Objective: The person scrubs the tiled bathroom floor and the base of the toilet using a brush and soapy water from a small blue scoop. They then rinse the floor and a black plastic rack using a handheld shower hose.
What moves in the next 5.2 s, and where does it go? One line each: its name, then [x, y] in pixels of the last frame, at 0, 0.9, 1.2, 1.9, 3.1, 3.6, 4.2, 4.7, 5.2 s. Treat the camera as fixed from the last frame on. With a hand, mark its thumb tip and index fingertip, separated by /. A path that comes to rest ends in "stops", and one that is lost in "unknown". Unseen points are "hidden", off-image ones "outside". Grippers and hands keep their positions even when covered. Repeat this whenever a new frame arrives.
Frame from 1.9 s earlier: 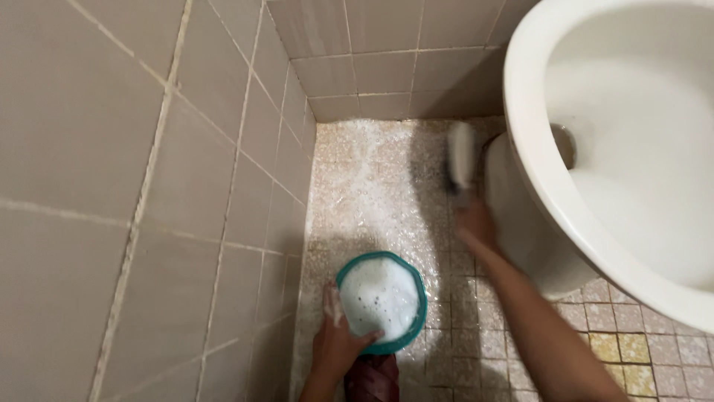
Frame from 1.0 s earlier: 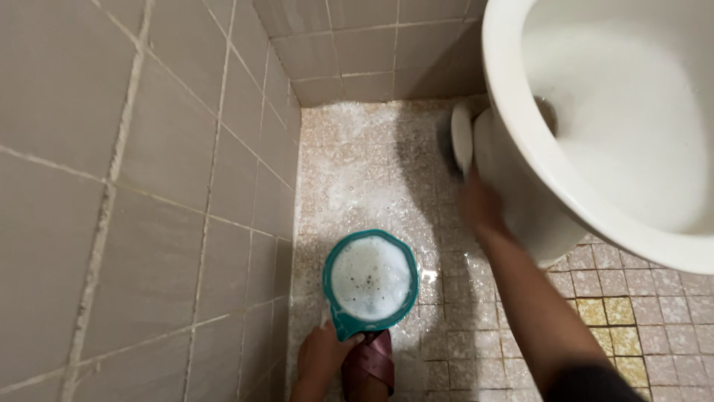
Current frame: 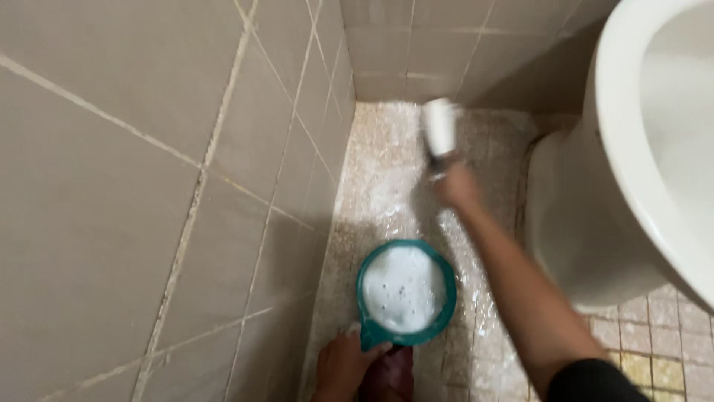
white scrub brush with grey handle: [438, 136] [424, 139] [467, 139] [406, 138] [524, 211] [517, 198] [481, 295] [512, 336] [560, 394]
left hand: [390, 344]/[361, 338] [394, 345]/[364, 333] [389, 345]/[369, 328] [384, 349]/[373, 330] [374, 338]/[356, 340] [372, 345]/[357, 340] [386, 341]/[380, 349] [396, 333]/[382, 344] [394, 350]/[388, 347]
right hand: [441, 171]/[448, 146] [439, 188]/[435, 169] [464, 185]/[468, 169] [442, 163]/[449, 158] [522, 271]/[525, 286] [520, 247]/[522, 245] [536, 364]/[536, 350] [530, 398]/[526, 358] outside

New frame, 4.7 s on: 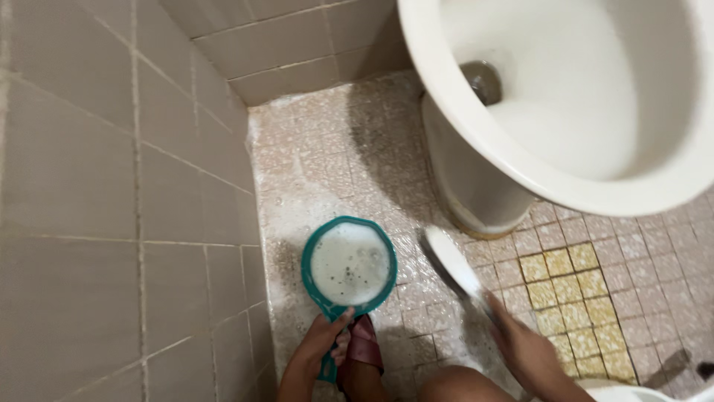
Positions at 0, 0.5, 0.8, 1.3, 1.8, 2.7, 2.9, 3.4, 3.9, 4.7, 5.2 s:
white scrub brush with grey handle: [456, 268] [510, 299] [461, 222] [483, 219] [469, 225] [474, 250] [454, 214] [454, 203] [454, 209] [516, 280] [531, 240]
left hand: [353, 310]/[345, 326] [359, 326]/[353, 327] [359, 326]/[349, 331] [360, 328]/[352, 331] [358, 328]/[349, 331] [359, 327]/[352, 327] [358, 328]/[351, 329] [357, 328]/[351, 326] [357, 328]/[351, 327] [358, 326]/[349, 325] [358, 320]/[351, 322]
right hand: [486, 314]/[473, 282] [570, 376]/[534, 330] [519, 278]/[484, 246] [538, 284]/[509, 250] [517, 278]/[493, 249] [525, 309]/[502, 278] [498, 273]/[484, 245] [495, 259]/[482, 231] [501, 264]/[482, 231] [558, 350]/[548, 317] [508, 265]/[507, 251]

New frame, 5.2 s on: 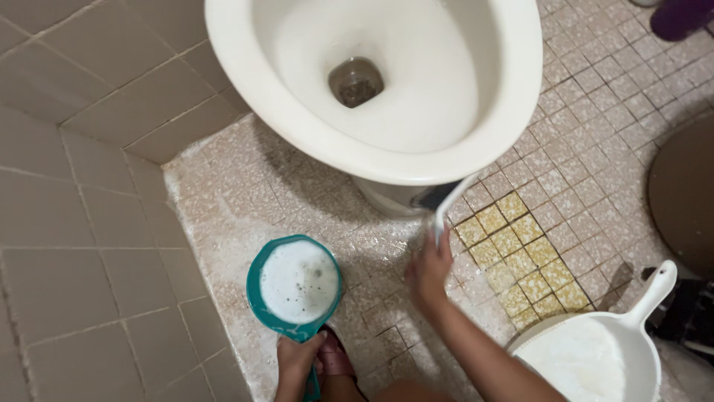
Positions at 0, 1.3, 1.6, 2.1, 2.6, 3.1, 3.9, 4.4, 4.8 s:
teal plastic water scoop: [295, 286] [295, 284] [294, 281] [294, 288] [293, 286] [295, 287] [296, 279] [307, 266] [307, 263]
white scrub brush with grey handle: [444, 203] [445, 211] [460, 197] [434, 209] [436, 207] [447, 202] [460, 198] [466, 174] [459, 228]
left hand: [323, 333]/[318, 337] [323, 332]/[317, 330] [322, 330]/[318, 330] [320, 333]/[313, 326] [321, 334]/[314, 324] [322, 330]/[311, 321] [318, 321]/[303, 323] [328, 307]/[312, 313] [327, 302]/[307, 299]
right hand: [431, 234]/[429, 220] [426, 250]/[432, 239] [457, 205]/[467, 182] [422, 230]/[437, 203] [428, 233]/[443, 204] [438, 242]/[453, 215] [464, 239]/[475, 208] [457, 175]/[456, 155] [475, 279]/[480, 252]

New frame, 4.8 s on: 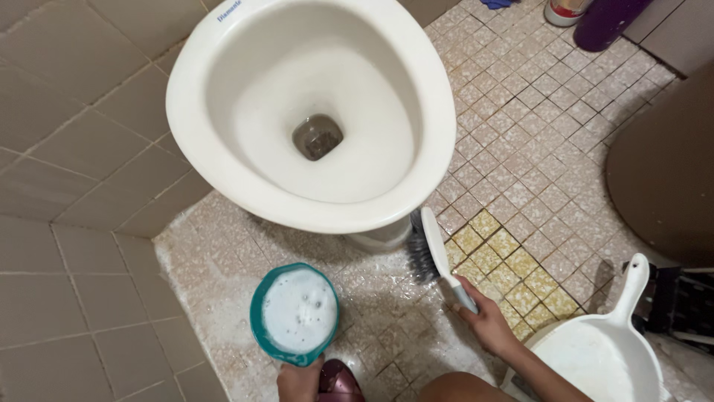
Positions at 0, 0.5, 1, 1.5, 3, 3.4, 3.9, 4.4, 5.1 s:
white scrub brush with grey handle: [433, 252] [433, 208] [438, 219] [440, 251] [435, 234] [428, 239] [417, 245] [415, 227] [409, 234]
left hand: [321, 349]/[301, 349] [322, 349]/[304, 358] [321, 356]/[306, 363] [319, 350]/[303, 360] [322, 354]/[301, 366] [319, 364]/[301, 378] [318, 367]/[291, 368] [317, 369]/[301, 380] [319, 366]/[299, 378]
right hand: [457, 300]/[458, 273] [427, 209]/[427, 195] [439, 231]/[437, 212] [474, 307]/[461, 265] [460, 274]/[451, 240] [412, 187]/[410, 177] [422, 306]/[427, 271] [394, 263]/[395, 259] [387, 285]/[390, 271]

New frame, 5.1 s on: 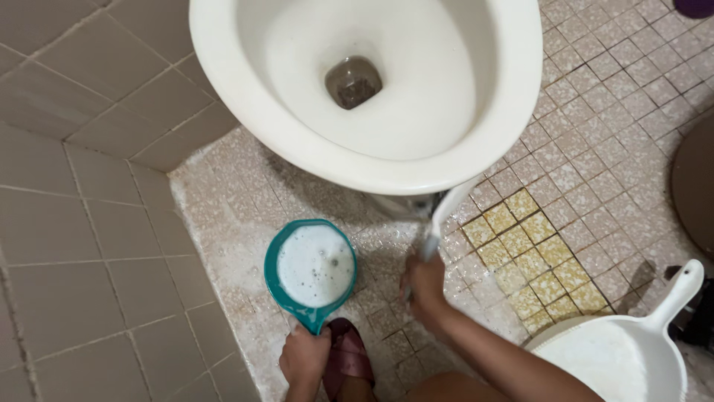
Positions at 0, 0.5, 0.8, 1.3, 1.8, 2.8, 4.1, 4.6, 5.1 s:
white scrub brush with grey handle: [441, 210] [452, 204] [451, 196] [469, 258] [393, 210] [390, 230] [441, 211] [458, 197] [458, 203]
right hand: [408, 259]/[413, 246] [408, 258]/[412, 254] [416, 242]/[412, 249] [527, 314]/[528, 292] [460, 250]/[427, 227] [448, 258]/[422, 238] [405, 250]/[407, 254] [426, 227]/[423, 232] [430, 239]/[428, 245]

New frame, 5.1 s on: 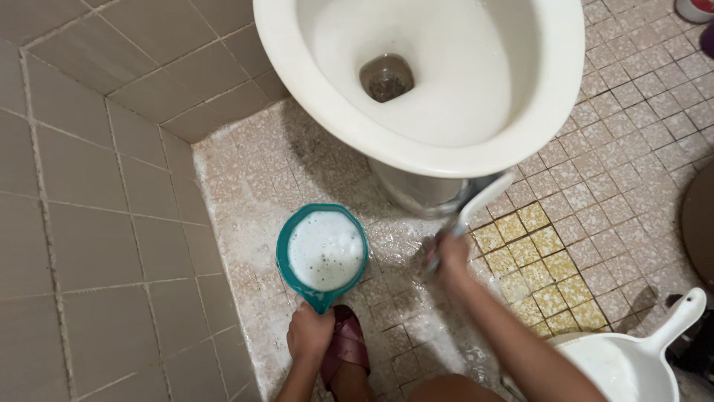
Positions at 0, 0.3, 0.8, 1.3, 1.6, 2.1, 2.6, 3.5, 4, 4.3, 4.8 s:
teal plastic water scoop: [322, 254] [322, 253] [324, 252] [322, 254] [323, 251] [319, 250] [316, 254] [332, 259] [393, 250] [411, 255] [414, 254]
white scrub brush with grey handle: [476, 201] [465, 209] [489, 189] [435, 272] [454, 290] [358, 167] [390, 225] [557, 248] [541, 231] [471, 261] [444, 256]
left hand: [330, 308]/[311, 309] [330, 307]/[315, 310] [333, 309]/[317, 312] [339, 306]/[336, 312] [339, 305]/[326, 320] [338, 304]/[328, 316] [334, 309]/[326, 321] [323, 323]/[314, 320] [360, 305]/[351, 299] [382, 310]/[372, 300] [388, 311]/[380, 305]
right hand: [444, 234]/[441, 239] [433, 257]/[433, 257] [481, 213]/[477, 216] [454, 339]/[462, 325] [536, 356]/[504, 302] [406, 210]/[383, 184] [439, 282]/[424, 246] [586, 315]/[590, 278] [557, 294]/[563, 260] [530, 334]/[525, 295] [494, 309]/[483, 278]

